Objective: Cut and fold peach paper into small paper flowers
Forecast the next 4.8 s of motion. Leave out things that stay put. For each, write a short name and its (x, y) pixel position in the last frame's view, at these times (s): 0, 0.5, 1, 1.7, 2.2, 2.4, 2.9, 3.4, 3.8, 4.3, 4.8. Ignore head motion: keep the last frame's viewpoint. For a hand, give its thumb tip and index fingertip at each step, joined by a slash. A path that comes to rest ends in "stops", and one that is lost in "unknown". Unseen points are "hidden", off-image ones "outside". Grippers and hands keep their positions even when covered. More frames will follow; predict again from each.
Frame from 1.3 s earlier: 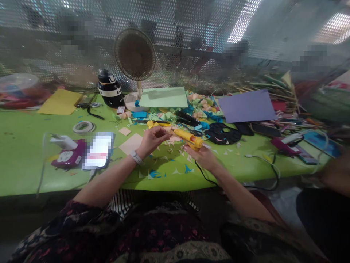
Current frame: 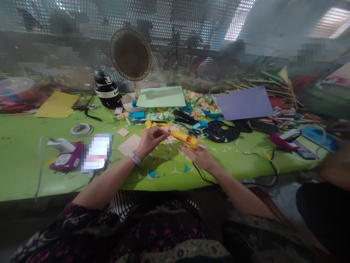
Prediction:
yellow hot glue gun: (185, 140) (214, 126) (217, 134) stops
peach paper flower: (167, 131) (168, 132) (165, 129) (172, 131) (179, 126) (177, 128) (174, 130) (171, 134) (169, 136) stops
left hand: (170, 136)/(165, 136) (170, 136)/(165, 136) (168, 133)/(163, 133) (170, 134)/(169, 135) (169, 152)/(167, 148) (170, 153)/(168, 151) (167, 151)/(168, 152) (170, 138)/(169, 140) stops
right hand: (181, 147)/(180, 142) (209, 132)/(213, 131) (218, 137)/(221, 131) (173, 132)/(175, 134) (184, 128)/(182, 131) (182, 130)/(179, 132) (178, 133)/(177, 135) (175, 136)/(174, 137) (173, 138)/(170, 138) stops

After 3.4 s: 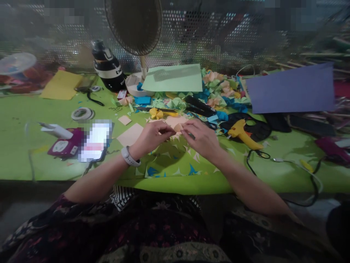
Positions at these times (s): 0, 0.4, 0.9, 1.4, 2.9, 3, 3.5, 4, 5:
left hand: (176, 133)/(174, 135) (174, 131)/(173, 134) (174, 131)/(172, 134) (173, 131)/(172, 133) (175, 128)/(173, 125) (176, 127)/(173, 125) (176, 128)/(173, 129) stops
right hand: (183, 131)/(181, 131) (179, 133)/(176, 131) (179, 134)/(176, 132) (179, 134)/(177, 132) (182, 127)/(180, 128) (182, 127)/(180, 129) (182, 128)/(183, 122) (183, 128)/(181, 125) (182, 128)/(179, 125)

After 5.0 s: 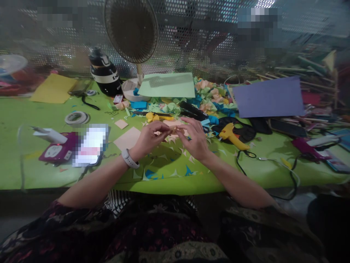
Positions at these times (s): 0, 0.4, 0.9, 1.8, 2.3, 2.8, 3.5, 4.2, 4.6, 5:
peach paper flower: (173, 129) (173, 129) (175, 130) (174, 129) (175, 123) (173, 122) (171, 127) (257, 45) hidden hidden
left hand: (172, 132)/(170, 133) (171, 131)/(170, 133) (171, 133)/(171, 134) (170, 133)/(171, 134) (169, 128)/(169, 127) (165, 125)/(164, 120) (168, 128)/(164, 134) (168, 130)/(165, 134) (166, 129)/(164, 133) (158, 116)/(155, 124)
right hand: (178, 131)/(175, 128) (177, 133)/(176, 127) (177, 135)/(181, 124) (178, 132)/(181, 119) (181, 126)/(181, 126) (183, 126)/(181, 127) (178, 130)/(176, 130) (247, 67)/(239, 76) (191, 112)/(197, 118) (176, 128)/(175, 123)

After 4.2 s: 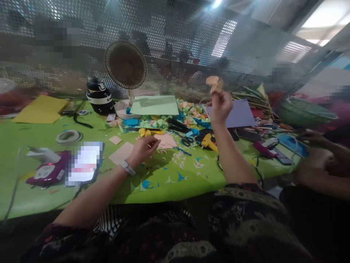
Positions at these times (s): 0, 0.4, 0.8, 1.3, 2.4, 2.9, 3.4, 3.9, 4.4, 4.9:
peach paper square: (166, 141) (166, 141) (166, 141) (158, 140) (156, 140) (157, 135) stops
left hand: (160, 142)/(158, 146) (158, 142)/(157, 146) (151, 131)/(149, 138) (151, 131)/(149, 138) (156, 133)/(158, 140) (156, 137)/(156, 134) (157, 134)/(157, 133) (160, 137)/(157, 132) stops
right hand: (211, 95)/(207, 101) (178, 127)/(182, 131) (166, 141)/(165, 136) (163, 144)/(163, 141) (166, 148)/(162, 149) (164, 144)/(165, 145) (166, 134)/(167, 135) stops

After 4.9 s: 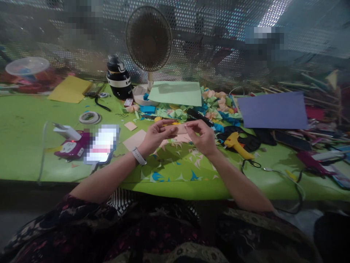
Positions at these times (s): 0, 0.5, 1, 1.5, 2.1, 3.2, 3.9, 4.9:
left hand: (177, 128)/(174, 123) (178, 129)/(175, 122) (178, 131)/(174, 120) (178, 137)/(175, 124) (176, 136)/(174, 122) (168, 122)/(165, 116) (174, 131)/(170, 131) (180, 134)/(182, 133)
right hand: (186, 127)/(187, 127) (178, 133)/(186, 136) (178, 133)/(182, 137) (177, 133)/(183, 138) (178, 136)/(178, 136) (184, 136)/(187, 140) (182, 136)/(177, 135) (182, 129)/(184, 132)

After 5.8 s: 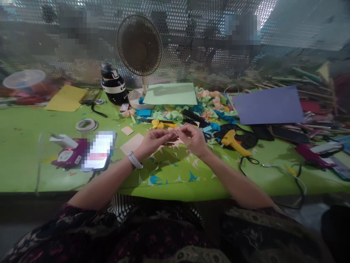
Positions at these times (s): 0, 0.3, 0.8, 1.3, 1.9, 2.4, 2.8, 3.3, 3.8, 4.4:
peach paper square: (174, 132) (175, 134) (173, 135) (174, 134) (173, 135) (173, 136) (170, 131) (165, 126) (168, 131) (168, 130)
black-handled scissors: hidden hidden hidden hidden (199, 132) (199, 133) (197, 135) (189, 139) (185, 141) (184, 141)
left hand: (175, 135)/(176, 136) (177, 136)/(176, 138) (178, 143)/(175, 146) (174, 135)/(171, 141) (177, 135)/(171, 139) (177, 138)/(171, 138) (174, 133)/(166, 135) (168, 127)/(162, 128) (173, 130)/(170, 135) (173, 131)/(171, 135)
right hand: (175, 131)/(179, 134) (178, 128)/(183, 136) (173, 136)/(181, 142) (174, 136)/(177, 142) (204, 137)/(206, 135) (206, 141)/(209, 141) (196, 139)/(202, 136) (186, 146)/(191, 145) (180, 148)/(187, 145) (180, 147)/(187, 145)

